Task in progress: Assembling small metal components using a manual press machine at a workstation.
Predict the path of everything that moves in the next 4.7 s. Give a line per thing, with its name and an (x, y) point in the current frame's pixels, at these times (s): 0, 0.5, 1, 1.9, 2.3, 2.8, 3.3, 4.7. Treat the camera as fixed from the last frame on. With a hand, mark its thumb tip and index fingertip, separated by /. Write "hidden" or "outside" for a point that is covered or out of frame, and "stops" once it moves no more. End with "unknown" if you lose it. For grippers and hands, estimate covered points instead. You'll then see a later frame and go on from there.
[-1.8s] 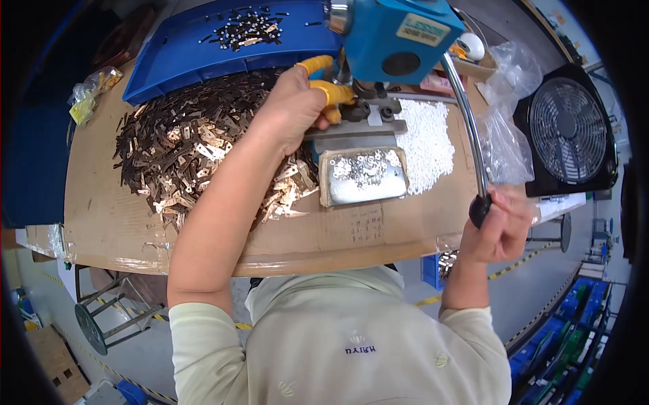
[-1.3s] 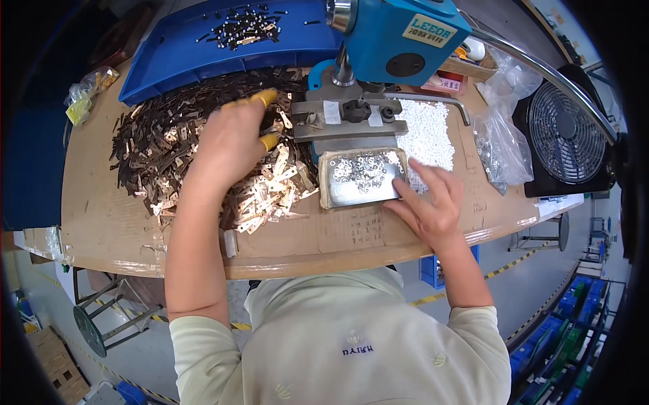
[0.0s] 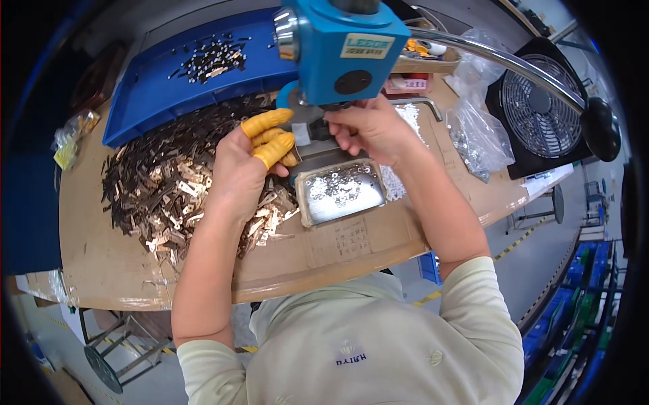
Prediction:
thin copper strip: (296, 154) hidden hidden hidden (438, 266) hidden hidden hidden
left hand: (288, 140)/(290, 121) (333, 191)/(336, 179) (317, 168)/(317, 156) (397, 247)/(403, 228) (438, 265)/(445, 257) (427, 254)/(429, 247) (388, 243)/(387, 243) (369, 228)/(368, 229)
right hand: (328, 117)/(331, 119) (349, 187)/(349, 183) (394, 203)/(395, 202) (360, 283)/(358, 281) (373, 277)/(372, 275) (421, 282)/(421, 280) (451, 259)/(449, 258) (453, 265)/(454, 259)

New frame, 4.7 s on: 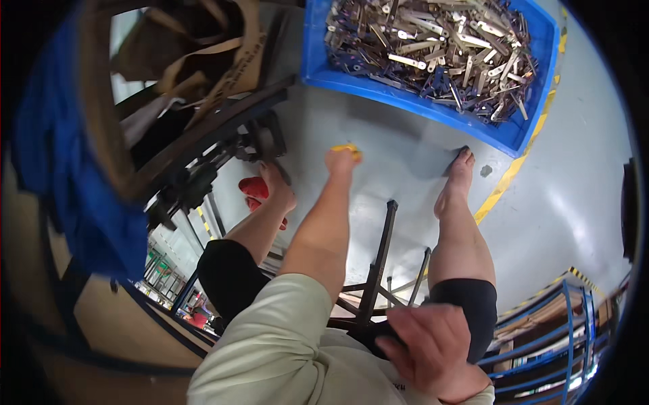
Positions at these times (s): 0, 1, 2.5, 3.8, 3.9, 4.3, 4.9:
thin copper strip: hidden outside (193, 376) stops
left hand: (345, 150)/(347, 147) outside (190, 378)/(186, 374) (201, 380)/(190, 373) (202, 382)/(189, 373) (202, 387)/(187, 374) (194, 385)/(181, 368)
right hand: (384, 340)/(389, 316) (313, 334)/(313, 319) (172, 378)/(172, 372) (188, 384)/(185, 383) (192, 385)/(190, 384) (193, 385)/(191, 386) (193, 389)/(190, 390)

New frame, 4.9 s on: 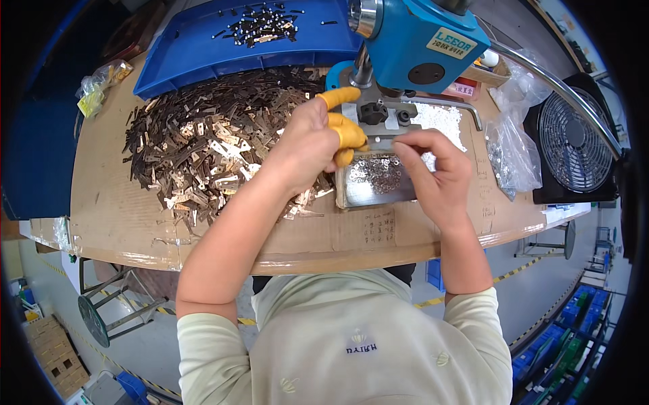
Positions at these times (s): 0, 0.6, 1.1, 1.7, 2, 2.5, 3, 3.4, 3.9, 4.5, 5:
thin copper strip: (373, 140) (367, 103) (364, 95) hidden hidden hidden hidden hidden hidden hidden hidden
thin copper strip: hidden hidden hidden hidden hidden (347, 133) (348, 136) (376, 172) (374, 170) (376, 145) (380, 143)
tiny white plastic rivet: hidden hidden hidden hidden hidden hidden hidden hidden hidden (407, 141) (386, 141)
left hand: (363, 136)/(355, 101) (365, 85)/(352, 68) (352, 85)/(338, 59) (274, 133)/(277, 106) (302, 120)/(300, 96) (343, 126)/(342, 108) (342, 125)/(339, 106) (362, 174)/(367, 165) (369, 175)/(374, 162) (367, 157)/(367, 129) (367, 133)/(361, 101)
right hand: (402, 152)/(401, 143) (601, 179)/(614, 164) (483, 202)/(491, 194) (399, 201)/(403, 190) (403, 202)/(408, 196) (404, 190)/(407, 185) (383, 108)/(385, 98) (382, 180)/(387, 171) (471, 156)/(472, 153) (418, 146)/(414, 141) (400, 152)/(401, 145)

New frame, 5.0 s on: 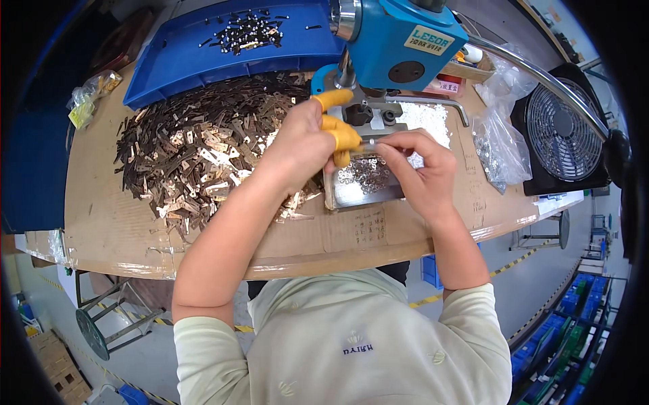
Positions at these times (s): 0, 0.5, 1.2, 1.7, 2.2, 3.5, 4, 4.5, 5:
thin copper strip: (366, 144) (353, 103) hidden hidden hidden hidden hidden hidden hidden
thin copper strip: hidden hidden hidden hidden (308, 115) (348, 150) (361, 141) (365, 138) (351, 104)
small metal washer: hidden hidden hidden (400, 180) (375, 122) hidden hidden hidden hidden
left hand: (353, 135)/(347, 103) (342, 88)/(336, 72) (294, 78)/(274, 46) (274, 131)/(276, 112) (288, 112)/(285, 74) (341, 157)/(348, 141) (348, 149)/(347, 118) (348, 134)/(340, 95) (350, 91)/(336, 71)

